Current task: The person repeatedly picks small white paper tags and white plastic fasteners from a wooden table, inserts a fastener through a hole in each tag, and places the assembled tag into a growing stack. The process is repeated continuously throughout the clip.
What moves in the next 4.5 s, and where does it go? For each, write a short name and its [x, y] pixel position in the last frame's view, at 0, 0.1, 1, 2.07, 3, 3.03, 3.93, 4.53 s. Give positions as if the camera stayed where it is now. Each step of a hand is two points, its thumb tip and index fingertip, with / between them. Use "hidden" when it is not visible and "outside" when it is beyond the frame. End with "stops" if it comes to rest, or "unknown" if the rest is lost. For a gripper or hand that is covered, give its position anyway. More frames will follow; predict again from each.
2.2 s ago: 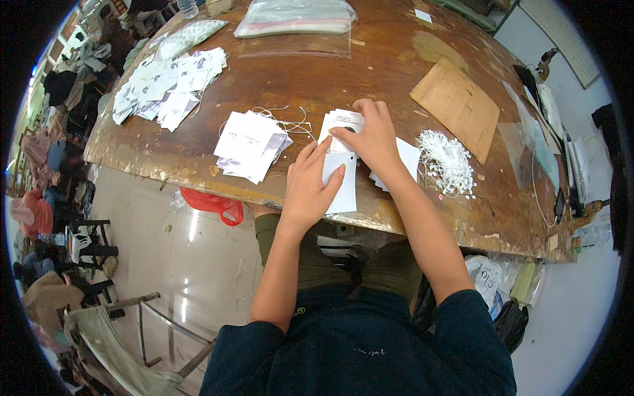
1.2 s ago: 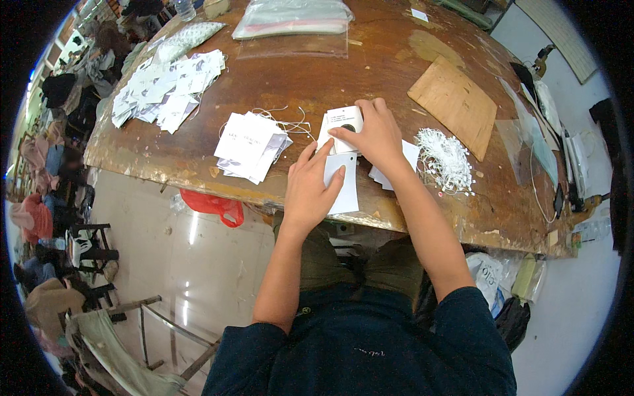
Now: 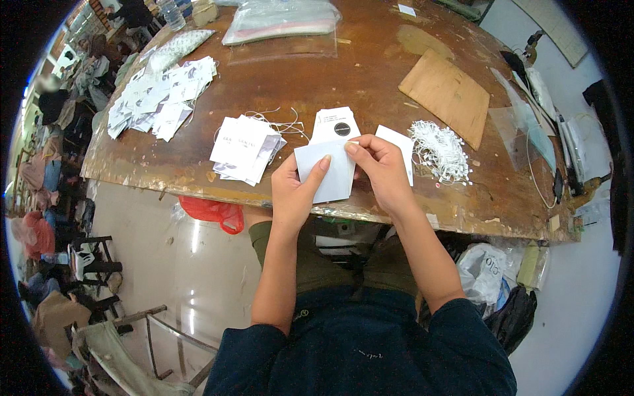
white paper tag with blank back: [326, 171] [326, 170] [335, 176] [335, 178] [363, 224] [364, 226] [338, 181] [241, 141]
printed tag with black circle: hidden hidden [347, 177] [348, 178] [368, 227] [370, 229] hidden hidden
white string fastener: hidden hidden [466, 182] [451, 142] [357, 174] [356, 172] [355, 167] [297, 130]
left hand: [326, 159]/[323, 153] [326, 159]/[323, 153] [334, 166]/[330, 162] [335, 168]/[331, 162] [362, 223]/[364, 208] [364, 226]/[365, 211] [340, 186]/[335, 173] [257, 161]/[254, 141]
right hand: [348, 146]/[342, 148] [348, 146]/[342, 148] [473, 187]/[471, 182] [452, 144]/[451, 136] [386, 190]/[362, 182] [386, 189]/[364, 180] [356, 170]/[357, 169] [357, 128]/[356, 124]

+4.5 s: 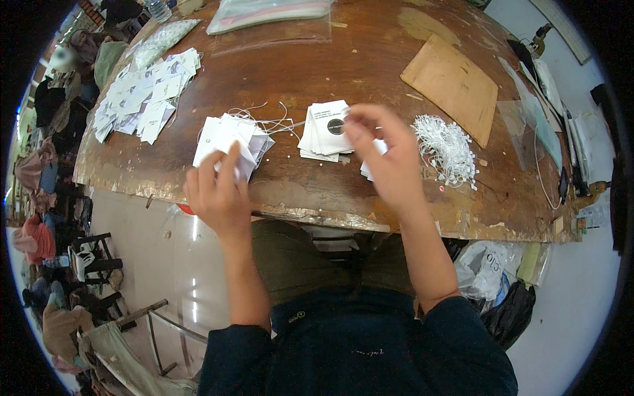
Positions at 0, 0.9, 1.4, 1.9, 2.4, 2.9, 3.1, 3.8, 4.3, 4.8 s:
white string fastener: [285, 128] [285, 152] stops
printed tag with black circle: [333, 126] [335, 125] [318, 180] stops
white string fastener: hidden hidden hidden [440, 120] [471, 123] [473, 121] [470, 117] [491, 131] [495, 128] [490, 123]
tangled bunch of white fasteners: [445, 149] [445, 149] [445, 149] [438, 149] [447, 149] [454, 153] [451, 154] [465, 151] [465, 153] [457, 153]
left hand: [243, 165]/[237, 144] [317, 188]/[315, 174] [323, 172]/[326, 165] [318, 172]/[319, 165] [319, 173]/[321, 166] [316, 176]/[317, 166] [314, 176]/[314, 166] [319, 178]/[318, 169] stops
right hand: [352, 130]/[352, 123] [344, 155]/[339, 105] [403, 152]/[407, 128] [434, 116]/[431, 108] [484, 110]/[482, 101] [477, 111]/[482, 102] [469, 102]/[471, 96] [492, 132]/[491, 131] [490, 122]/[488, 141] [495, 119]/[488, 121]

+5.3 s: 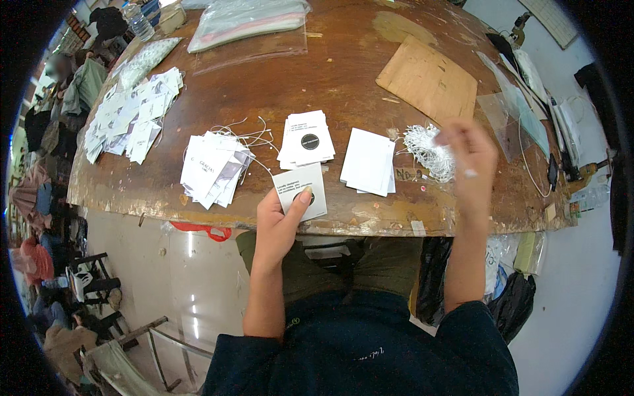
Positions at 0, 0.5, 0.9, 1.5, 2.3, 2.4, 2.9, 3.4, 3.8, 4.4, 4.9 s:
printed tag with black circle: [301, 193] [337, 230] [319, 198] [306, 193] [304, 193] [305, 193] [306, 191] [283, 177] [330, 171] hidden hidden
white paper tag with blank back: [368, 160] [368, 160] [368, 160] [365, 159] [369, 159] [369, 159] [372, 154] [310, 196] [313, 193] [308, 194] [307, 194]
white string fastener: [457, 158] [369, 196] hidden hidden hidden hidden hidden hidden hidden [339, 168] [331, 166]
left hand: [306, 193]/[308, 185] [334, 233]/[339, 219] [325, 199]/[326, 189] [312, 192]/[313, 181] [296, 185]/[306, 173] [297, 185]/[307, 174] [295, 182]/[301, 165] [286, 174]/[300, 165] [314, 184]/[317, 170] [305, 184]/[308, 175] [312, 188]/[309, 175]
right hand: [444, 132]/[440, 126] [365, 207]/[366, 196] [451, 146]/[451, 157] [364, 191]/[382, 133] [366, 188]/[378, 141] [367, 187]/[377, 143] [374, 176]/[381, 172] [332, 224]/[324, 214] [334, 171]/[329, 175] [355, 159]/[350, 154] [326, 168]/[331, 167]

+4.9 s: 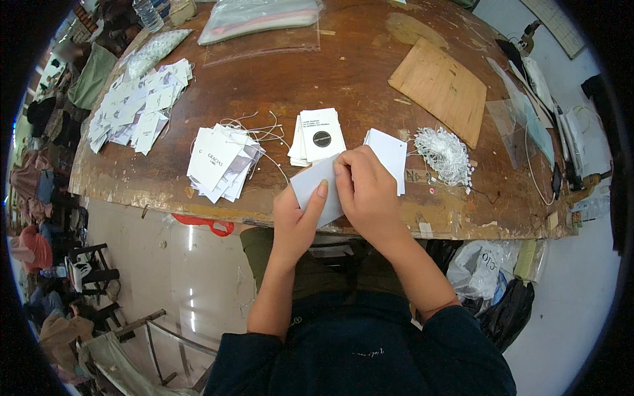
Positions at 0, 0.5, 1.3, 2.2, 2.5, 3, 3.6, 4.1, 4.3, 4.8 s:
white paper tag with blank back: [319, 191] [303, 185] [212, 151] [216, 157] stops
printed tag with black circle: [322, 135] [322, 135] [323, 135] [304, 179] [294, 175] [305, 181] hidden hidden hidden hidden
white paper tag with blank back: [387, 156] [387, 156] [387, 156] [384, 162] [387, 150] [334, 194] [331, 191] [330, 192] [328, 194] [325, 194]
left hand: [323, 186]/[319, 172] [325, 203]/[332, 194] [251, 163]/[242, 139] [292, 167]/[305, 159] [274, 164]/[296, 151] [321, 177]/[331, 166] [328, 174]/[330, 165] [328, 175]/[328, 164] [324, 177]/[323, 166] [317, 176]/[316, 166]
right hand: [338, 166]/[343, 165] [337, 165]/[328, 172] [323, 161]/[321, 118] [383, 203]/[389, 155] [385, 196]/[391, 144] [342, 210]/[346, 150] [356, 165]/[352, 172] [364, 165]/[357, 166] [440, 145]/[446, 141] [467, 132]/[465, 134]

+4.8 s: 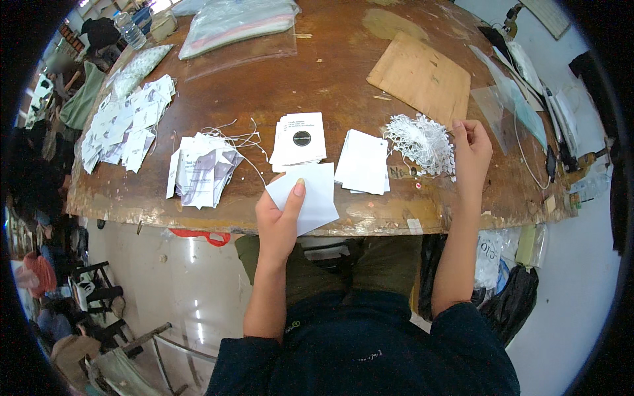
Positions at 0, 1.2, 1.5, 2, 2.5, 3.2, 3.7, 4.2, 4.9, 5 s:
printed tag with black circle: hidden [334, 195] [332, 195] [348, 219] [312, 178] hidden hidden hidden hidden hidden
white paper tag with blank back: [305, 199] [310, 207] [308, 207] [335, 231] [296, 201] [297, 198] [308, 191] [212, 166] [206, 169] [206, 169]
white string fastener: [453, 129] [427, 124] [427, 119] [333, 193] [325, 185] [315, 174] [317, 168] hidden hidden hidden
printed tag with black circle: [301, 138] [301, 138] [301, 138] [301, 138] [301, 138] [301, 138] [301, 138] [301, 138] [294, 181] [295, 179]
left hand: [298, 181]/[298, 171] [312, 195]/[314, 172] [311, 194]/[312, 172] [334, 219]/[340, 207] [293, 180]/[291, 165] [299, 183]/[299, 174] [311, 200]/[309, 185] [241, 179]/[230, 163] [281, 183]/[283, 160] [281, 182]/[283, 161]
right hand: [452, 122]/[450, 125] [432, 116]/[428, 122] [441, 112]/[435, 114] [347, 197]/[344, 192] [374, 161]/[385, 171] [317, 177]/[321, 175] [319, 177]/[322, 178] [331, 115]/[338, 106] [314, 214]/[302, 165] [320, 211]/[310, 160]

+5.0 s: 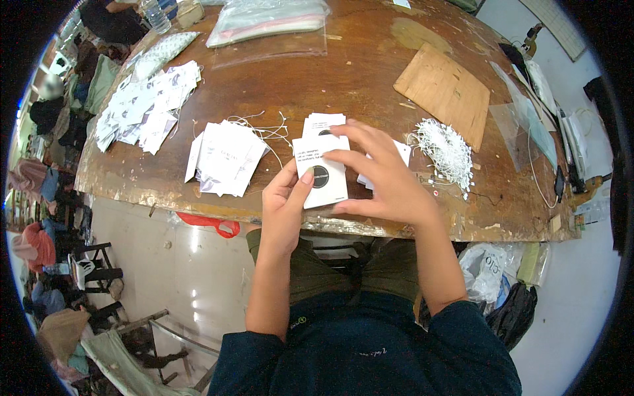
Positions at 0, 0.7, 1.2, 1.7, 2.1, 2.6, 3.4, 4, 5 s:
white paper tag with blank back: [396, 155] [389, 159] [391, 156] [399, 149] [323, 185] [320, 182] [327, 185] [324, 189] [321, 189]
left hand: [309, 172]/[311, 153] [316, 172]/[320, 167] [316, 173]/[321, 166] [317, 173]/[323, 165] [298, 168]/[318, 158] [308, 168]/[318, 162] [317, 173]/[323, 168] [322, 178]/[318, 167] [320, 178]/[318, 169]
right hand: [343, 205]/[339, 154] [391, 191]/[396, 153] [390, 191]/[390, 139] [396, 184]/[397, 134] [337, 221]/[326, 174] [353, 157]/[346, 149] [347, 158]/[345, 157] [422, 143]/[425, 137] [475, 119]/[469, 111]

